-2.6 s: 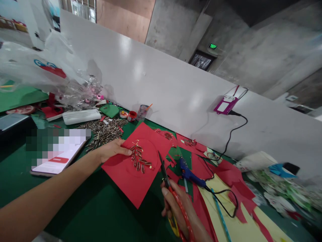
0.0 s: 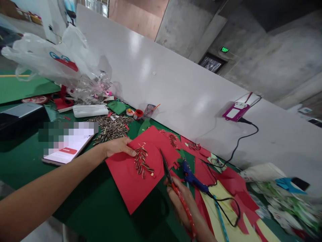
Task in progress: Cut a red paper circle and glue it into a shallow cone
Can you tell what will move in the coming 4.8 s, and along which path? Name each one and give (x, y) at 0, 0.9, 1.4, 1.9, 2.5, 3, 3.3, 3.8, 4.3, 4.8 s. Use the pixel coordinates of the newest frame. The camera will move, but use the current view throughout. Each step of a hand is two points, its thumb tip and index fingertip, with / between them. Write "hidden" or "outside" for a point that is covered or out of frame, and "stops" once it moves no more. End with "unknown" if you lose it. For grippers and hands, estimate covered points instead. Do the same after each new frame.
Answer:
red paper with sunflower-seed leaf design: (140, 165) (139, 170) (138, 173) (137, 174) (136, 178) (134, 181) (134, 182) (132, 186) (131, 188) (130, 191)
scissors with red and yellow handles: (175, 190) (175, 192) (176, 194) (176, 195) (176, 196) (176, 199) (177, 200) (178, 204) stops
left hand: (136, 156)/(141, 154) (135, 160)/(140, 159) (134, 162)/(138, 161) (134, 162)/(138, 163) (134, 165)/(139, 165) (132, 168)/(137, 167) (132, 168)/(136, 168) (132, 171)/(137, 170) (130, 173)/(137, 172) (130, 175)/(136, 174)
right hand: (168, 187)/(165, 182) (170, 192)/(164, 182) (171, 193)/(165, 185) (169, 193)/(165, 188) (169, 196)/(165, 183) (170, 195)/(165, 190) (171, 199)/(165, 192) (172, 203)/(168, 201) (174, 207)/(168, 203) (173, 207)/(166, 200)

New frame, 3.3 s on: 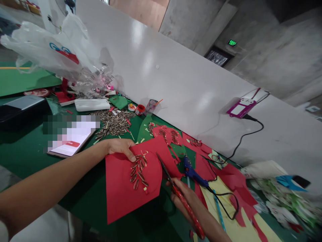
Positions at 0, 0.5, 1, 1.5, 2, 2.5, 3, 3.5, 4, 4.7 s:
red paper with sunflower-seed leaf design: (136, 175) (134, 179) (133, 181) (133, 183) (132, 185) (132, 186) (132, 187) (131, 190) (131, 192) (130, 193)
scissors with red and yellow handles: (178, 193) (179, 197) (180, 199) (179, 199) (180, 201) (180, 203) (182, 206) (179, 203) (177, 199) (177, 199)
left hand: (134, 162)/(138, 162) (134, 164)/(139, 164) (133, 166)/(139, 166) (132, 168)/(138, 168) (133, 170)/(138, 169) (132, 171)/(138, 171) (133, 172)/(138, 172) (133, 173)/(138, 174) (133, 175)/(138, 175) (132, 176)/(138, 175)
right hand: (172, 192)/(167, 186) (173, 196)/(169, 194) (175, 199)/(169, 196) (173, 199)/(167, 193) (179, 207)/(171, 186) (177, 208)/(166, 191) (178, 210)/(167, 193) (177, 206)/(167, 193) (170, 201)/(165, 198) (171, 200)/(166, 199)

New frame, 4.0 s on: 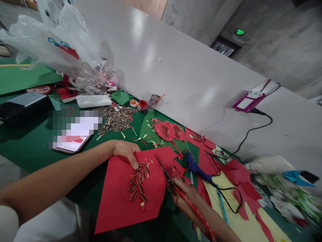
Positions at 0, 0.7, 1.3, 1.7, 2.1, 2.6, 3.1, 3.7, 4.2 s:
red paper with sunflower-seed leaf design: (134, 186) (134, 188) (135, 190) (143, 175) (147, 179) (153, 188) (158, 176) (155, 155) (147, 156)
scissors with red and yellow handles: (181, 194) (180, 193) (186, 204) (194, 208) (202, 190) (188, 188) (194, 179) (185, 172) (175, 175)
left hand: (136, 169)/(142, 170) (136, 171)/(141, 170) (138, 174)/(143, 173) (144, 162)/(148, 162) (149, 165)/(153, 166) (158, 175)/(163, 174) (165, 142)/(164, 146) (153, 173)/(156, 160) (156, 173)/(152, 159)
right hand: (174, 195)/(168, 192) (175, 194)/(170, 193) (182, 207)/(170, 187) (193, 215)/(181, 198) (188, 183)/(191, 173) (175, 182)/(180, 176) (175, 174)/(184, 169) (172, 161)/(182, 162) (161, 164)/(172, 165)

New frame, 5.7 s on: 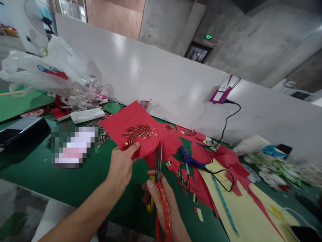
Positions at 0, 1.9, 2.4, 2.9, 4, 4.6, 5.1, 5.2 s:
red paper with sunflower-seed leaf design: (137, 133) (137, 141) (135, 143) (134, 145) (135, 149) (136, 151) (135, 153) (135, 153)
scissors with red and yellow handles: (158, 187) hidden (167, 182) (166, 181) (169, 182) stops
left hand: (141, 141)/(137, 138) (141, 151)/(140, 148) (139, 152)/(138, 150) (136, 154)/(136, 152) (137, 158)/(137, 156) (137, 159)/(137, 157) stops

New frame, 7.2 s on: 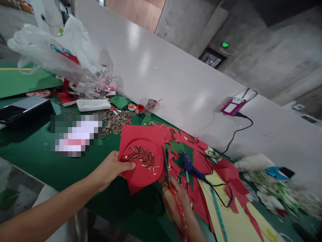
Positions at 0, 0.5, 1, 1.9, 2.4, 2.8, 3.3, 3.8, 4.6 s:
red paper with sunflower-seed leaf design: (142, 157) (143, 157) (143, 157) (143, 157) (143, 160) (143, 161) (141, 164) stops
scissors with red and yellow handles: (172, 189) (172, 189) (172, 189) (171, 190) (172, 192) (173, 193) (173, 196) stops
left hand: (139, 164)/(141, 160) (139, 166)/(139, 161) (138, 165)/(137, 163) (135, 166)/(139, 160) (136, 167)/(138, 162) (135, 170)/(137, 165) (132, 171)/(136, 164) (131, 171)/(140, 162) (128, 169)/(135, 162)
right hand: (165, 186)/(160, 183) (164, 185)/(160, 182) (164, 185)/(161, 183) (163, 188)/(160, 184) (166, 191)/(163, 178) (166, 192)/(165, 178) (166, 193)/(162, 189) stops

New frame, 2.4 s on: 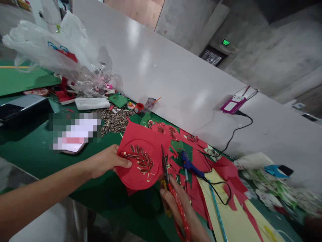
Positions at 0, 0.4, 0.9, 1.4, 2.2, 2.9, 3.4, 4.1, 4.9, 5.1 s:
red paper with sunflower-seed leaf design: (141, 158) (141, 159) (139, 162) (140, 163) (138, 164) (139, 168) (138, 172) (137, 173) stops
scissors with red and yellow handles: (171, 190) (171, 190) (172, 193) (172, 193) (173, 195) (172, 195) (173, 198) stops
left hand: (134, 165)/(137, 160) (134, 168)/(135, 163) (130, 169)/(135, 162) (130, 169)/(139, 160) (127, 167)/(133, 160) (127, 170)/(136, 163) (127, 172)/(136, 166) stops
right hand: (164, 189)/(162, 176) (165, 189)/(164, 176) (165, 190)/(160, 187) (165, 191)/(160, 186) (165, 192)/(160, 185) (169, 196)/(161, 184) (169, 197)/(162, 189) stops

